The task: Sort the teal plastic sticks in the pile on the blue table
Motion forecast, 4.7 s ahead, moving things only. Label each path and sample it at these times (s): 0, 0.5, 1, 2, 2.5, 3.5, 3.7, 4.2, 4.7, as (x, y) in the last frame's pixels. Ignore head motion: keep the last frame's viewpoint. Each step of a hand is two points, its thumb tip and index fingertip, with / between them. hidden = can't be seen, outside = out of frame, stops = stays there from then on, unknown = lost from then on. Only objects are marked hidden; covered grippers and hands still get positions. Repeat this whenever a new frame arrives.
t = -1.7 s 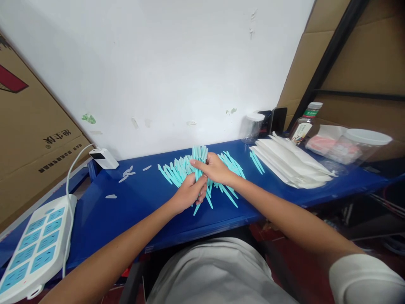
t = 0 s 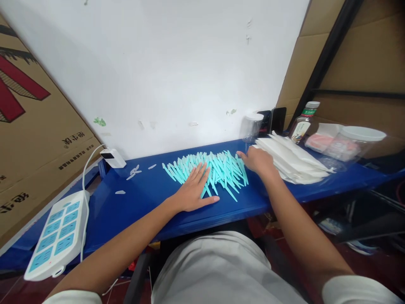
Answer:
pile of teal plastic sticks: (210, 171) (203, 173) (202, 172) (202, 169) (204, 175) stops
pair of teal sticks: (255, 159) (255, 159) (255, 159) (255, 159) (255, 159) (250, 159) (249, 158) (233, 143) (200, 135)
left hand: (217, 200)/(213, 167) (213, 200)/(190, 165) (215, 195)/(191, 162) (209, 194)/(198, 159) (152, 169)/(135, 161) (151, 165)/(153, 163) (149, 165)/(152, 166) (154, 165)/(151, 169) (153, 156)/(152, 164)
right hand: (238, 152)/(248, 155) (222, 160)/(235, 153) (213, 159)/(220, 148) (214, 197)/(207, 164) (230, 160)/(226, 155) (254, 163)/(259, 168) (252, 163)/(258, 167) (237, 146)/(237, 149) (206, 138)/(208, 142)

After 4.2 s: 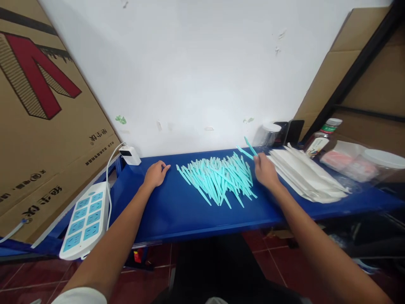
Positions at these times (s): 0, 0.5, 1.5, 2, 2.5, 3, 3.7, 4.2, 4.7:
pair of teal sticks: (249, 151) (217, 140) (216, 139) (209, 146) (205, 150) (205, 152) (201, 158) (204, 153) (202, 157)
clear plastic cap: hidden hidden hidden hidden (184, 158) (190, 160) (192, 163) (194, 156) (192, 164)
left hand: (170, 165)/(166, 169) (169, 156)/(167, 164) (173, 157)/(174, 160) (182, 156)/(181, 162) (185, 155)/(186, 159) (190, 160)/(188, 159) (192, 161)/(189, 161) (169, 155)/(176, 158) (181, 157)/(178, 152)
right hand: (255, 156)/(253, 158) (224, 144)/(225, 148) (223, 143)/(225, 148) (216, 149)/(220, 155) (213, 152)/(215, 158) (213, 153)/(216, 159) (208, 158)/(211, 165) (212, 153)/(214, 159) (209, 156)/(211, 163)

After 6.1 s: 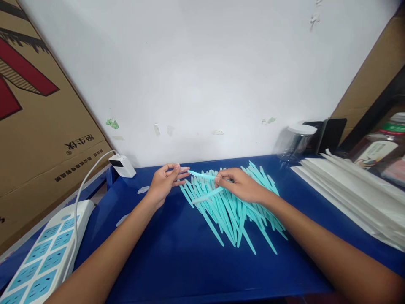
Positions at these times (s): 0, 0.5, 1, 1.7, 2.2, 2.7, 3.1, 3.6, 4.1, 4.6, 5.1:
pair of teal sticks: (208, 183) (207, 181) (209, 178) (208, 183) (210, 180) (217, 155) (197, 177) (184, 175) (186, 176) (183, 199) (187, 199)
clear plastic cap: (198, 200) (197, 195) (204, 186) (201, 195) (200, 191) (206, 150) (187, 163) hidden hidden hidden hidden
clear plastic cap: (184, 170) (188, 167) (187, 169) (192, 177) (195, 172) (212, 142) (195, 158) hidden hidden hidden hidden
left hand: (182, 163)/(181, 168) (186, 168)/(184, 170) (187, 170)/(185, 168) (192, 175)/(191, 173) (193, 172)/(193, 171) (203, 181)/(206, 181) (198, 173)/(203, 180) (189, 176)/(189, 180) (192, 180)/(188, 182) (187, 186)/(179, 195) (198, 183)/(186, 184)
right hand: (215, 179)/(217, 189) (216, 177)/(217, 188) (219, 174)/(226, 183) (219, 178)/(229, 186) (220, 172)/(226, 183) (224, 161)/(227, 173) (208, 183)/(216, 199) (221, 191)/(228, 183) (230, 174)/(233, 170) (233, 160)/(238, 165) (240, 159)/(254, 172)

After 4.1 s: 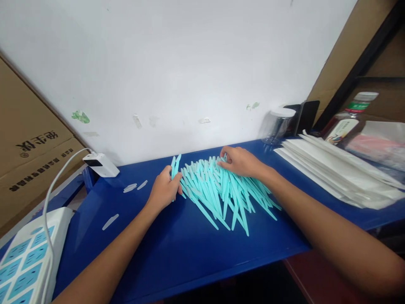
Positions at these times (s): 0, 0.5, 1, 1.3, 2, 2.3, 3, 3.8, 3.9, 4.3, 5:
pair of teal sticks: (175, 169) (174, 193) (179, 192) hidden hidden hidden hidden hidden hidden hidden hidden
small bunch of teal sticks: hidden hidden hidden hidden hidden hidden hidden (242, 151) (242, 150) (259, 127) (226, 139)
left hand: (182, 173)/(178, 175) (178, 179)/(170, 190) (189, 174)/(176, 178) (215, 205)/(209, 170) (200, 189)/(199, 167) (219, 212)/(219, 177) (204, 187)/(204, 170) (183, 168)/(182, 160) (170, 162)/(169, 157) (162, 160)/(160, 159) (144, 167)/(134, 175)
right hand: (220, 163)/(222, 158) (221, 149)/(227, 152) (228, 146)/(242, 158) (228, 166)/(250, 172) (241, 162)/(259, 165) (233, 168)/(254, 173) (240, 160)/(250, 162) (245, 159)/(250, 159) (245, 155)/(250, 156) (255, 134)/(254, 136) (230, 144)/(232, 150)

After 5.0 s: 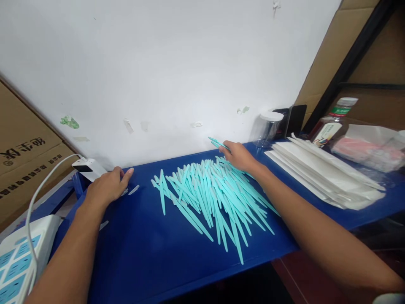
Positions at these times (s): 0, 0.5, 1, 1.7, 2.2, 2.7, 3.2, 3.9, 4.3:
small bunch of teal sticks: (218, 144) (216, 143) (203, 155) (198, 158) (198, 158) (195, 161) (193, 164) (192, 171) (191, 175)
clear plastic cap: hidden hidden hidden hidden hidden (158, 178) (167, 174) (173, 173) (176, 180)
left hand: (136, 172)/(126, 180) (146, 174)/(136, 187) (145, 164)/(144, 176) (151, 174)/(153, 172) (161, 174)/(165, 164) (164, 170)/(160, 181) (171, 170)/(172, 186) (175, 174)/(172, 179) (177, 177)/(176, 182)
right hand: (221, 148)/(224, 154) (220, 147)/(222, 153) (203, 159)/(207, 168) (203, 166)/(203, 170) (202, 165)/(203, 170) (198, 164)/(205, 176) (197, 167)/(202, 178) (196, 175)/(203, 175) (196, 179)/(204, 178)

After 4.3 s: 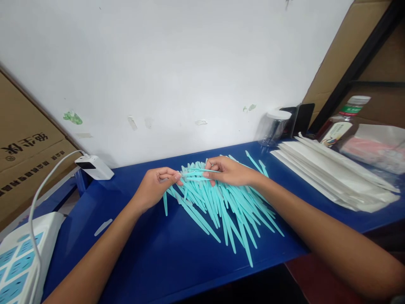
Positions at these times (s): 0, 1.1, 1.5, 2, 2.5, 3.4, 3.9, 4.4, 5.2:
small bunch of teal sticks: (197, 173) (200, 167) (199, 174) (199, 176) (198, 176) (204, 163) (202, 163) (202, 164) (198, 169)
clear plastic cap: hidden (166, 173) (176, 167) (183, 171) (183, 175) (195, 156) (193, 156) (193, 157) (186, 164)
clear plastic cap: hidden hidden hidden hidden hidden hidden (174, 168) (180, 172) (181, 175)
left hand: (182, 175)/(181, 181) (178, 172)/(178, 170) (180, 172)/(180, 175) (183, 178)/(183, 179) (182, 177)/(181, 182) (175, 177)/(176, 164) (178, 167)/(180, 168) (181, 171)/(177, 167) (180, 170)/(177, 175)
right hand: (203, 178)/(210, 177) (203, 170)/(210, 173) (203, 178)/(209, 181) (203, 180)/(214, 188) (205, 181)/(217, 189) (205, 165)/(216, 178) (205, 165)/(213, 177) (205, 166)/(213, 178) (202, 172)/(208, 182)

